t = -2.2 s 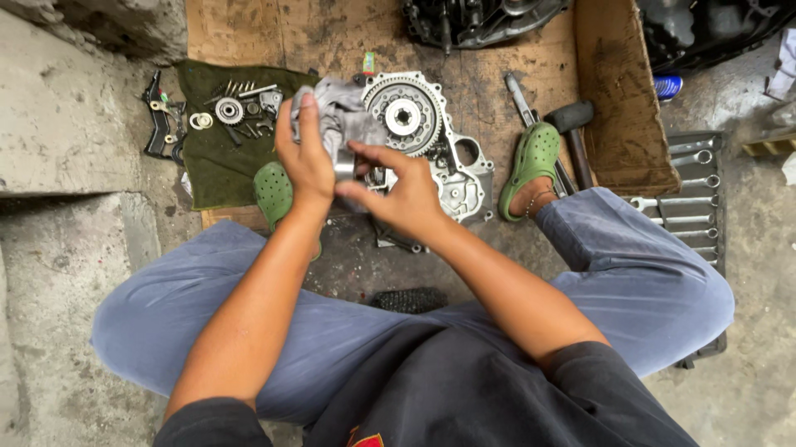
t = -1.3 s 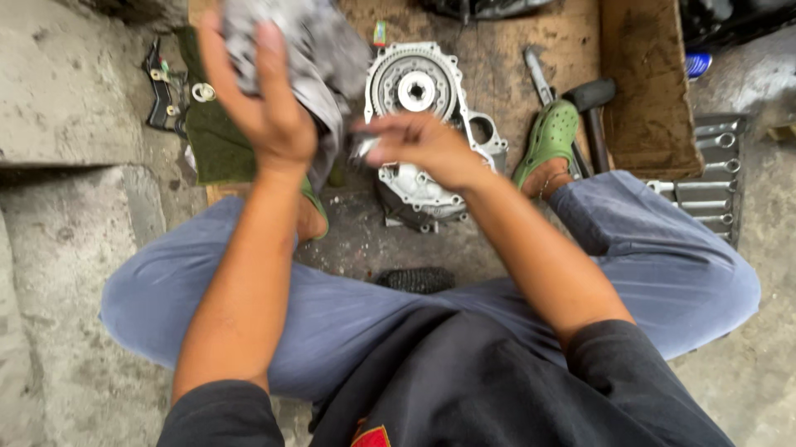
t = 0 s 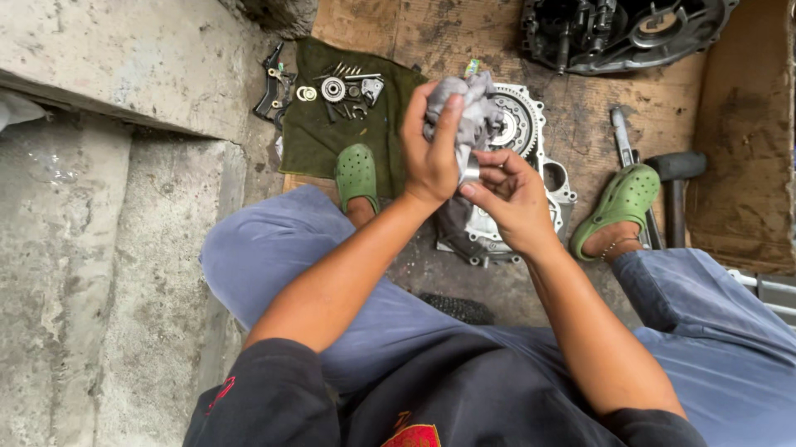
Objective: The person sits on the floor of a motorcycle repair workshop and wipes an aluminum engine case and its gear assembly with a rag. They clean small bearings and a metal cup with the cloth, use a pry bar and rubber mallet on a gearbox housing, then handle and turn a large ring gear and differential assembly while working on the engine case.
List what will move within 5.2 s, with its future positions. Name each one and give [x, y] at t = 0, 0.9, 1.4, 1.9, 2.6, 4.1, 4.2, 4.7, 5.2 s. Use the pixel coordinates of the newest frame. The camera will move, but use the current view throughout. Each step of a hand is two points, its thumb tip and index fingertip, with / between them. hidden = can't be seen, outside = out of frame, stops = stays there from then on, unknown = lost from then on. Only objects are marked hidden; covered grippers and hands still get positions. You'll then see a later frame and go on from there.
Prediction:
gray cloth rag: [465, 118] [461, 119] [310, 95] [315, 103] [312, 105] [319, 113] [319, 109] [339, 105] [345, 91]
small silver roller bearing: [470, 169] [460, 178] [578, 101] [563, 84] [569, 59] [597, 74] [595, 67] [602, 58] [592, 58]
left hand: [454, 104]/[455, 90] [452, 115]/[448, 99] [284, 56]/[290, 43] [291, 95]/[284, 81] [308, 89]/[296, 78] [304, 93]/[290, 81] [305, 89]/[292, 78] [324, 83]/[309, 73] [331, 67]/[315, 57]
right hand: [466, 191]/[474, 161] [454, 201]/[459, 164] [599, 88]/[574, 102] [575, 53]/[563, 78] [583, 30]/[566, 47] [615, 55]/[596, 72] [616, 42]/[596, 63] [593, 45]/[616, 57] [613, 38]/[590, 52]

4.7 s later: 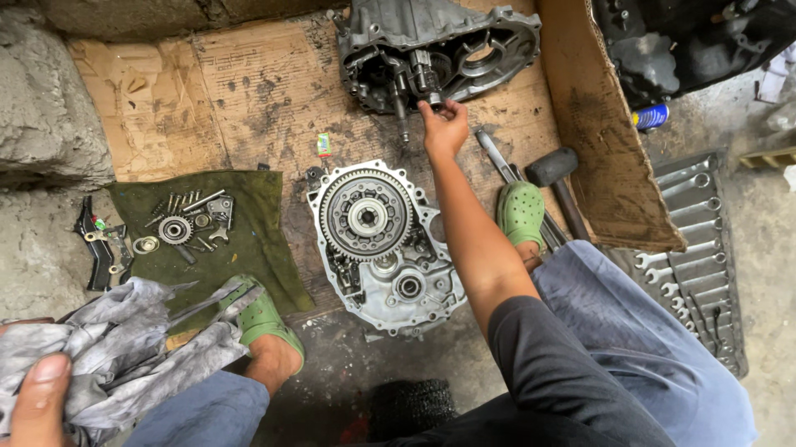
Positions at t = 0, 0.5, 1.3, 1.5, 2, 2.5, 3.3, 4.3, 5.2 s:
gray cloth rag: [122, 355] [125, 329] [206, 257] [214, 247] [209, 251] [201, 256] [217, 248] [183, 273] [216, 261]
small silver roller bearing: [434, 99] [425, 101] [429, 111] [428, 104] [424, 100] [426, 101] [419, 102] [487, 115] [429, 108]
left hand: [78, 356]/[54, 345] [83, 322]/[56, 317] [159, 229]/[134, 219] [168, 228]/[141, 212] [160, 231]/[135, 212] [154, 238]/[129, 219] [172, 229]/[145, 210] [129, 264]/[100, 252] [175, 252]/[147, 229]
right hand: [419, 93]/[446, 93] [435, 80]/[421, 94] [423, 98]/[442, 106] [418, 94]/[439, 100] [415, 94]/[437, 101] [417, 93]/[435, 100] [437, 90]/[414, 107] [460, 131]/[480, 126] [450, 92]/[433, 92]

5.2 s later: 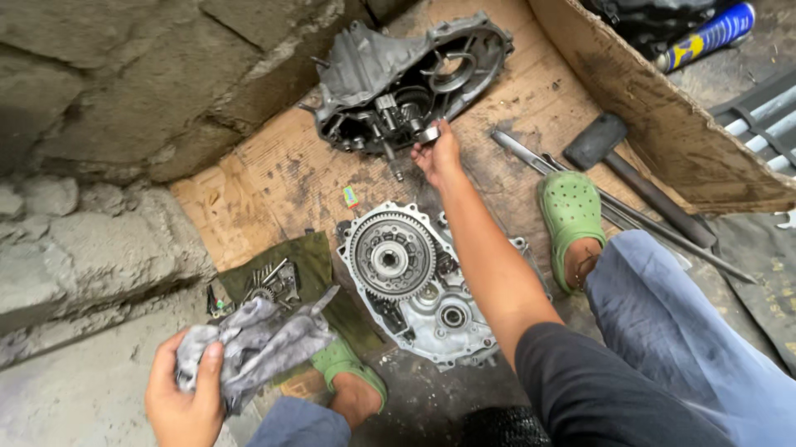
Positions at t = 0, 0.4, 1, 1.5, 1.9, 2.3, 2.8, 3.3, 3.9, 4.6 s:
gray cloth rag: [251, 343] [241, 357] [245, 352] [246, 349] [247, 351] [249, 347] [249, 344] stops
small silver roller bearing: [428, 135] [419, 132] [419, 130] [416, 129] stops
right hand: [442, 113]/[427, 119] [400, 120]/[436, 117] [405, 117]/[430, 113] [430, 105]/[399, 126] [425, 114]/[418, 128] [405, 124]/[428, 117] [429, 104]/[403, 125] [414, 113]/[399, 136] [456, 122]/[444, 116] [442, 110]/[423, 120]

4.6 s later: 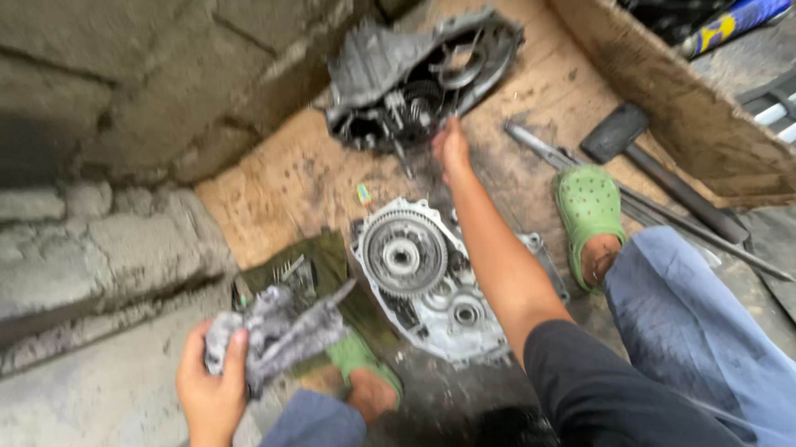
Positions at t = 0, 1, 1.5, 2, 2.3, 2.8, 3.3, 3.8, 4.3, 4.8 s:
gray cloth rag: [271, 335] [263, 333] [267, 328] [267, 334] [270, 334] [271, 333] [275, 328] [275, 329] [255, 382] [302, 371]
small silver roller bearing: [424, 120] [424, 120] [424, 120] [424, 120] [424, 120] [424, 120] [425, 123] [427, 133] [462, 224] [328, 387]
left hand: [239, 334]/[222, 323] [232, 326]/[216, 317] [235, 328]/[219, 316] [235, 330]/[217, 319] [238, 333]/[222, 322] [239, 328]/[223, 319] [249, 324]/[229, 311] [247, 325]/[230, 315] [227, 371]/[214, 363] [296, 369]/[277, 351]
right hand: [454, 104]/[435, 114] [461, 100]/[449, 89] [456, 110]/[446, 114] [480, 112]/[463, 96] [459, 99]/[446, 103] [484, 100]/[466, 88] [442, 91]/[435, 96] [430, 104]/[410, 124] [457, 189]/[462, 181] [335, 350]/[334, 338]

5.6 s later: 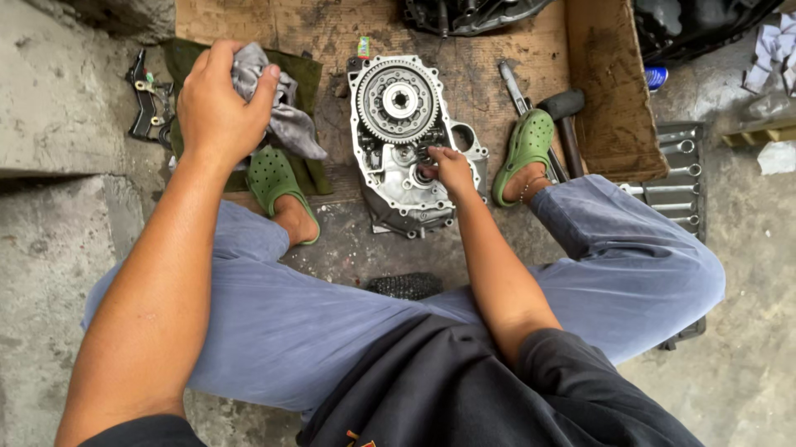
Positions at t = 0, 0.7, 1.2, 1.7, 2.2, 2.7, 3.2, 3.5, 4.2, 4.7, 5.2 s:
gray cloth rag: [271, 97] [279, 90] [290, 96] [289, 99] [288, 99] [292, 101] stops
small silver roller bearing: [425, 159] [418, 161] [435, 150] [424, 151] [417, 151] [420, 150] [422, 157] [410, 157] [408, 157] [410, 157] [415, 161]
left hand: [270, 73]/[244, 48] [285, 66]/[255, 45] [295, 76]/[268, 51] [293, 78]/[267, 53] [295, 78]/[268, 54] [299, 80]/[270, 59] [297, 86]/[269, 66] [296, 86]/[269, 66] [299, 84]/[273, 61] [298, 85]/[270, 63] [303, 88]/[277, 64]
right hand: [426, 142]/[422, 150] [414, 172]/[416, 159] [428, 132]/[433, 136] [427, 135]/[442, 152] [415, 143]/[426, 151] [410, 155]/[420, 153] [408, 155]/[418, 149] [407, 163]/[406, 156] [400, 163]/[406, 156] [406, 165]/[413, 159] [412, 177]/[418, 165]

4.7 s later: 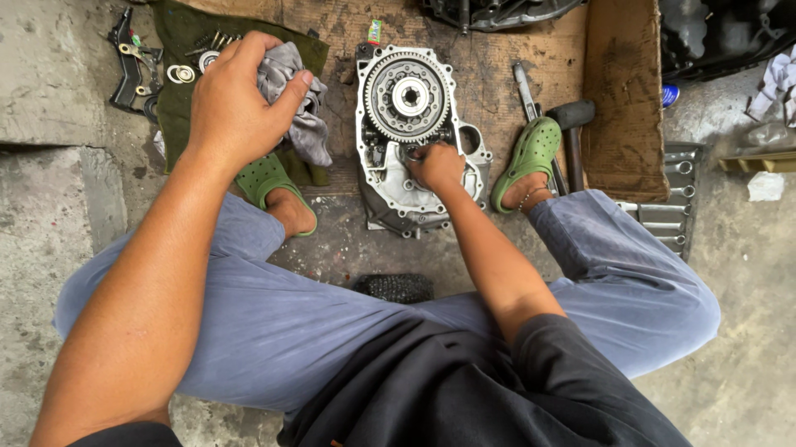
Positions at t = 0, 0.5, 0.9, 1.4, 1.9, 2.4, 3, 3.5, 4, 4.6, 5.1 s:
gray cloth rag: [294, 98] [298, 98] [299, 103] [292, 106] [232, 115] [214, 125] [213, 138] [222, 142] [231, 132] [186, 108] outside
small silver roller bearing: [414, 155] [419, 160] [417, 165] [409, 175] [422, 153] [417, 155] [466, 158] [419, 161] [409, 164] [362, 164] [217, 133]
left hand: [305, 76]/[276, 48] [311, 81]/[283, 51] [308, 85]/[279, 54] [302, 88]/[273, 56] [239, 84]/[203, 64] [217, 94]/[177, 72] [216, 105]/[174, 81] [226, 114]/[186, 93] [231, 107]/[194, 91] [174, 75]/[127, 55] outside
right hand: [408, 161]/[416, 155] [414, 175]/[421, 164] [416, 181]/[421, 169] [406, 187]/[417, 159] [415, 166]/[433, 138] [411, 170]/[427, 141] [451, 168]/[474, 150] [410, 174]/[428, 151] [401, 176]/[417, 154] [358, 179]/[369, 151] [220, 152]/[220, 118]

